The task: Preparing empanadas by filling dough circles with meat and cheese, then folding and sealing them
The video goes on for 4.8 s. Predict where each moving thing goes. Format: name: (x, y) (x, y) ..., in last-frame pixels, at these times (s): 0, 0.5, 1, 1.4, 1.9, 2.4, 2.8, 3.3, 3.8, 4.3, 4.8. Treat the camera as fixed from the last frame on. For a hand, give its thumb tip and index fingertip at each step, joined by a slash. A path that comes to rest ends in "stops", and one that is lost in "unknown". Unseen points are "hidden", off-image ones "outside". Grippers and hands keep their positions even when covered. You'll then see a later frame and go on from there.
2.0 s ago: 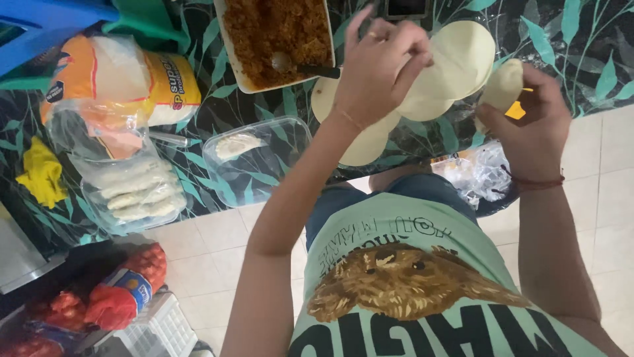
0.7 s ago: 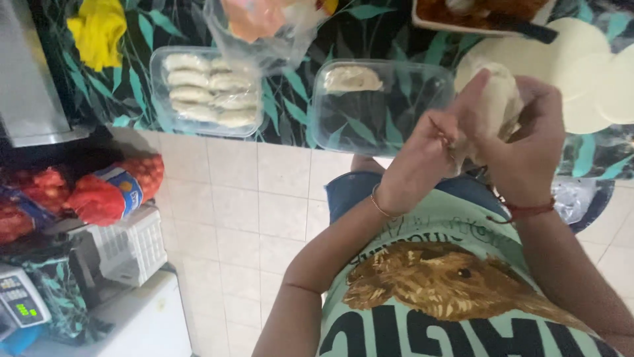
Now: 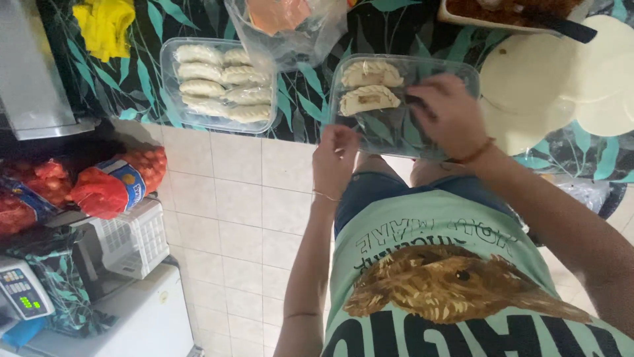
left hand: (356, 139)/(348, 131) (356, 96)/(346, 93) (355, 119)/(353, 91) (353, 99)/(353, 84) (418, 112)/(406, 88) (599, 144)/(612, 127) outside outside outside outside outside
right hand: (412, 106)/(409, 91) (394, 138)/(403, 119) (375, 117)/(385, 103) (378, 115)/(388, 93) outside outside outside outside outside outside outside

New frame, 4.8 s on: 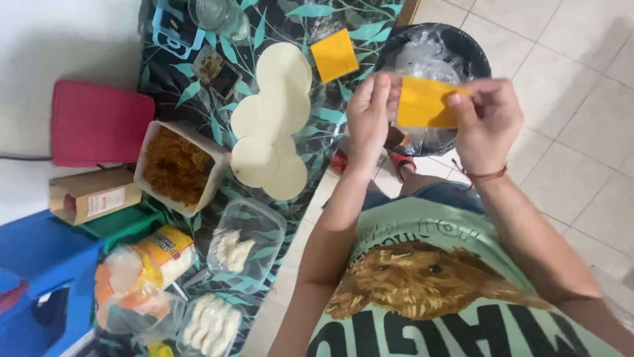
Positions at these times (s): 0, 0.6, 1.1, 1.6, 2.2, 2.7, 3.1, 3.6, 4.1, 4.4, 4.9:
orange cheese slice: (432, 103) (561, 83) (561, 86) (550, 98) (558, 95) (523, 81) (519, 90) (561, 113) (489, 116) (435, 96) (343, 105)
clear plastic cheese wrapper: (428, 103) (547, 84) (545, 87) (537, 99) (482, 95) (481, 69) (472, 81) (423, 103) (441, 81) hidden hidden
left hand: (384, 79)/(396, 83) (492, 102)/(505, 93) (521, 72)/(508, 64) (539, 69)/(521, 85) (420, 75)/(441, 73) (494, 87)/(489, 79) (479, 98)/(469, 93) (415, 112)/(407, 118) (442, 99)/(458, 106) (436, 116)/(430, 100) (277, 101)/(273, 91)
right hand: (453, 93)/(466, 91) (592, 64)/(600, 59) (580, 70)/(593, 59) (555, 83)/(518, 83) (573, 80)/(554, 73) (551, 79)/(570, 50) (525, 94)/(515, 90) (568, 114)/(562, 109) (556, 88)/(494, 106) (481, 74)/(422, 97) (353, 103)/(351, 99)

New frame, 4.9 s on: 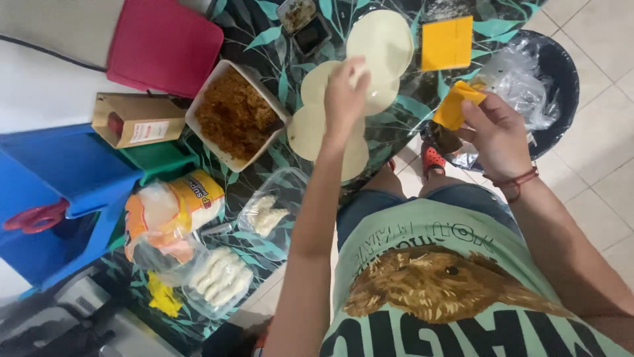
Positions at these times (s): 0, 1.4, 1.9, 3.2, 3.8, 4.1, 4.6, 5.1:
round dough disc: (380, 44) (417, 44) (369, 114) (332, 163) (317, 142) (294, 171) (293, 139) (290, 191)
orange cheese slice: (458, 105) (448, 66) (412, 128) (371, 173) (352, 129) (339, 180) (271, 159) (288, 187)
left hand: (368, 75)/(365, 62) (335, 66)/(348, 58) (347, 83)/(356, 73) (364, 122)/(376, 128) (300, 147)/(313, 127) (270, 185)/(315, 113) (278, 163)/(287, 138) (274, 207)/(283, 181)
right hand: (468, 105)/(463, 99) (431, 40)/(437, 63) (383, 112)/(424, 98) (342, 154)/(374, 152) (323, 119)/(356, 117) (314, 179)/(332, 172) (268, 156)/(248, 138) (267, 126)/(273, 110)

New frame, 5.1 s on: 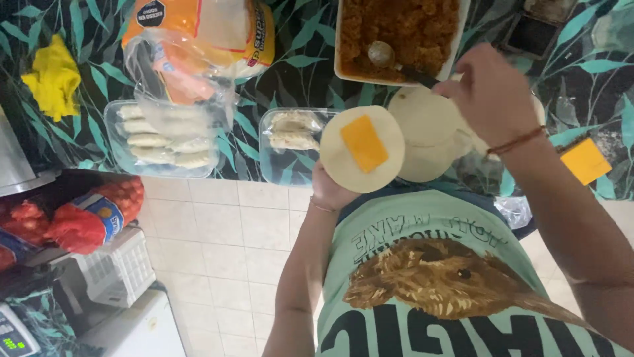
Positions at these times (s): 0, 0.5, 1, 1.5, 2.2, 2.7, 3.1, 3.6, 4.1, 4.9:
round dough disc: (362, 149) (327, 122) (324, 114) (308, 109) (363, 67) (361, 66) (361, 67) (374, 77) (436, 106) (448, 143)
orange cheese slice: (364, 143) (329, 119) (323, 109) (309, 104) (342, 51) hidden hidden hidden (452, 73) hidden
black-handled metal spoon: (402, 67) (398, 46) (388, 49) (388, 66) (399, 72) (393, 78) (406, 66) (459, 64) (465, 78) (465, 78)
left hand: (333, 147)/(360, 131) (312, 119)/(340, 102) (300, 107)/(330, 91) (283, 99)/(316, 84) (316, 59)/(356, 40) (319, 53)/(359, 36) (328, 54)/(361, 37) (360, 59)/(391, 47) (427, 84)/(455, 82) (443, 118)/(460, 125)
right hand: (436, 85)/(459, 78) (415, 56)/(415, 48) (399, 66)/(386, 37) (408, 69)/(398, 61) (418, 96)/(410, 73) (426, 88)/(419, 78) (441, 77)/(428, 70) (459, 86)/(468, 66) outside (497, 151)/(506, 135)

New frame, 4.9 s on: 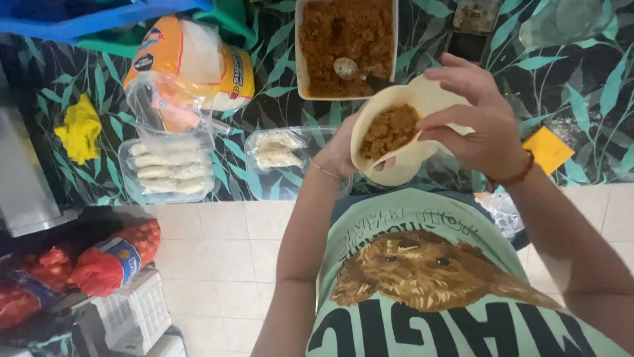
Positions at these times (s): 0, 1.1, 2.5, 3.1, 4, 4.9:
round dough disc: (390, 134) (404, 126) (403, 135) (405, 136) (402, 133) (410, 105)
left hand: (386, 115)/(408, 122) (387, 149)/(374, 111) (383, 121)/(377, 106) (381, 116)/(385, 118) (401, 111)/(408, 113) (410, 109)/(408, 94)
right hand: (421, 131)/(423, 116) (431, 114)/(419, 107) (390, 149)/(397, 107) (387, 154)/(408, 95) (388, 154)/(395, 136) (465, 85)/(487, 65)

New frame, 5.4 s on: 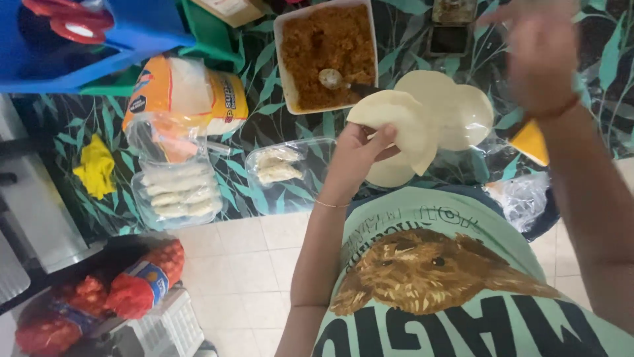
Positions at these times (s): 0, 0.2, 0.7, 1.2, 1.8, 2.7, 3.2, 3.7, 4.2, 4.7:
round dough disc: (398, 121) (401, 128) (371, 105) (436, 83) (424, 101) (413, 120) (413, 120) (411, 123) (412, 117) (409, 116)
left hand: (393, 127)/(390, 108) (390, 127)/(388, 111) (360, 120)/(353, 98) (380, 142)/(374, 116) (375, 121)/(362, 116) (374, 128)/(362, 118) (377, 131)/(366, 119) (379, 127)/(367, 121) (382, 122)/(374, 115) (382, 115)/(376, 108)

